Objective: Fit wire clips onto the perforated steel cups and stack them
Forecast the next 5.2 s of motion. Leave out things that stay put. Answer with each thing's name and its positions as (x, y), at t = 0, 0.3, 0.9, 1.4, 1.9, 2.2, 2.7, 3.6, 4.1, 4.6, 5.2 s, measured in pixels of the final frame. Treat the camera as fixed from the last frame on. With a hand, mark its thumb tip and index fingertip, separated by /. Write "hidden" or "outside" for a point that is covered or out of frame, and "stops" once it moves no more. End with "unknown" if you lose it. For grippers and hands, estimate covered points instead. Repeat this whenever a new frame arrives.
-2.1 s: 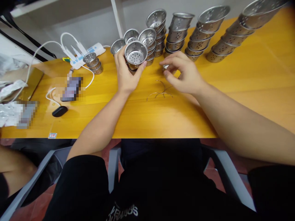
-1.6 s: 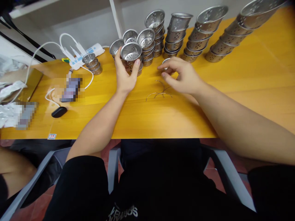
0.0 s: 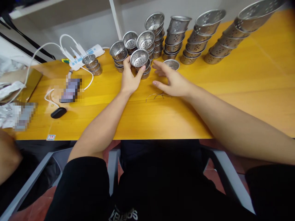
perforated steel cup: (139, 60) (141, 61) (142, 63) (144, 63) (144, 63) (144, 63) (139, 61) (134, 61) stops
short stack of perforated steel cups: (145, 72) (145, 73) (144, 74) (144, 74) (144, 74) (143, 73) (141, 73) (131, 71) stops
perforated steel cup: (171, 66) (171, 66) (171, 66) (171, 66) (171, 66) (171, 66) (169, 68) (160, 68) (149, 74) (151, 77) (151, 77)
curved wire clip: (162, 95) (162, 95) (162, 95) (162, 95) (162, 95) (162, 95) (162, 95) (162, 95) (162, 95) (164, 90) (165, 81)
left hand: (144, 67)/(136, 52) (145, 70)/(138, 57) (149, 72)/(140, 60) (148, 73)/(140, 60) (147, 76)/(140, 58) (146, 74)/(138, 57) (140, 69)/(132, 70) (148, 82)/(148, 77) (155, 83)/(149, 65) (155, 85)/(150, 68) (155, 87)/(150, 69)
right hand: (150, 87)/(147, 64) (149, 89)/(145, 65) (150, 87)/(146, 61) (151, 86)/(149, 59) (150, 82)/(148, 58) (149, 82)/(150, 55) (173, 70)/(170, 58) (161, 70)/(161, 70) (158, 85)/(157, 67) (165, 93)/(165, 91) (168, 87)/(169, 81)

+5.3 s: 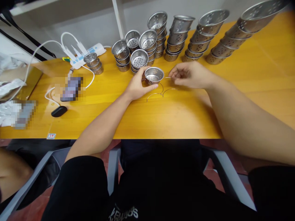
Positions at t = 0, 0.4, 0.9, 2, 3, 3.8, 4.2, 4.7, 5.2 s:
curved wire clip: (169, 77) (170, 77) (170, 64) (172, 65) (172, 64) (171, 65) (164, 73) stops
left hand: (155, 86)/(152, 68) (151, 84)/(146, 68) (153, 85)/(149, 66) (152, 82)/(150, 64) (154, 86)/(151, 68) (156, 87)/(153, 69) (160, 91)/(155, 74) (161, 93)/(156, 74) (162, 92)/(156, 75)
right hand: (169, 85)/(170, 79) (169, 83)/(173, 76) (166, 72)/(170, 69) (169, 66)/(169, 69) (168, 67)/(168, 68) (165, 69)/(166, 69) (156, 78)/(162, 78) (154, 80)/(161, 79) (155, 81)/(161, 79)

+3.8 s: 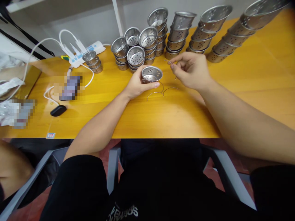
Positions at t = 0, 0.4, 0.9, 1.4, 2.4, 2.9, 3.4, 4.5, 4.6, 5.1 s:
curved wire clip: (171, 63) (163, 71) (163, 73) (163, 74) (159, 77) (158, 78) (158, 80) (158, 79) (158, 77) hidden
left hand: (156, 85)/(152, 68) (159, 89)/(155, 73) (161, 92)/(156, 73) (162, 90)/(155, 73) (160, 89)/(155, 76) (158, 89)/(154, 71) (159, 90)/(155, 70) (159, 90)/(156, 72) (159, 88)/(155, 70) (157, 81)/(153, 65)
right hand: (165, 67)/(165, 67) (155, 76)/(162, 76) (154, 78)/(161, 77) (154, 79)/(161, 78) (154, 84)/(160, 81) (152, 86)/(160, 81) (153, 89)/(159, 83) (157, 85)/(159, 82) (157, 82)/(159, 76) (155, 82)/(154, 78)

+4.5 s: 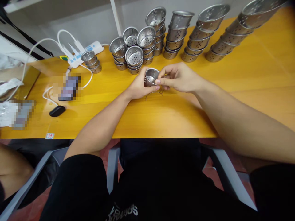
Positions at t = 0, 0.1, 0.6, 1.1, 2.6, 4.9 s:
perforated steel cup: (152, 77) (151, 76) (150, 74) (155, 67) (163, 65) (163, 65)
left hand: (158, 90)/(154, 72) (158, 88)/(154, 70) (156, 81)/(151, 65) (156, 82)/(150, 62) unknown
right hand: (155, 85)/(158, 82) (155, 82)/(157, 76) (154, 82)/(152, 77) (157, 76)/(158, 72) (161, 71)/(167, 64) (168, 69)/(168, 64)

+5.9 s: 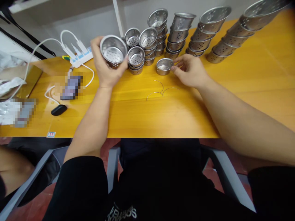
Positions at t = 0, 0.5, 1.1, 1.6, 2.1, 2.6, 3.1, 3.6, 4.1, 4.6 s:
perforated steel cup: (113, 52) (152, 80) (150, 80) (149, 76) (146, 77) (149, 74) stops
curved wire clip: (168, 88) (168, 88) (172, 93) (171, 87) (168, 77) (167, 68) (167, 66) stops
left hand: (125, 61)/(107, 42) (159, 91)/(154, 72) (158, 91)/(152, 73) (156, 86)/(150, 68) (153, 89)/(149, 72) (151, 86)/(150, 65) (153, 87)/(149, 67) (154, 87)/(151, 68) (155, 83)/(151, 64) (156, 89)/(151, 67)
right hand: (171, 69)/(170, 65) (175, 90)/(174, 90) (175, 96)/(179, 92) (175, 91)/(174, 88) (161, 81)/(167, 78) (163, 69)/(165, 70) (160, 70)/(165, 70) (165, 67)/(166, 69) (162, 67)/(165, 69) (161, 68)/(164, 70)

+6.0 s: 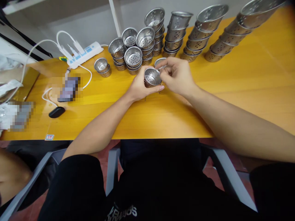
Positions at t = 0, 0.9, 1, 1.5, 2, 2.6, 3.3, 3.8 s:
perforated steel cup: (153, 78) (151, 78) (151, 78) (150, 76) (149, 75) (166, 51) (164, 61) (163, 61)
curved wire clip: (160, 69) (154, 78) (154, 79) (155, 73) hidden hidden hidden hidden
left hand: (160, 91)/(154, 69) (158, 89)/(155, 73) (158, 89)/(155, 73) (156, 85)/(151, 66) (157, 83)/(151, 65) (153, 83)/(148, 65) (154, 84)/(152, 73) unknown
right hand: (150, 75)/(156, 71) (149, 85)/(159, 77) (149, 87)/(159, 78) (151, 77)/(157, 71) (148, 89)/(151, 85) (161, 64)/(167, 61) (162, 69)/(167, 64) (165, 66)/(167, 63)

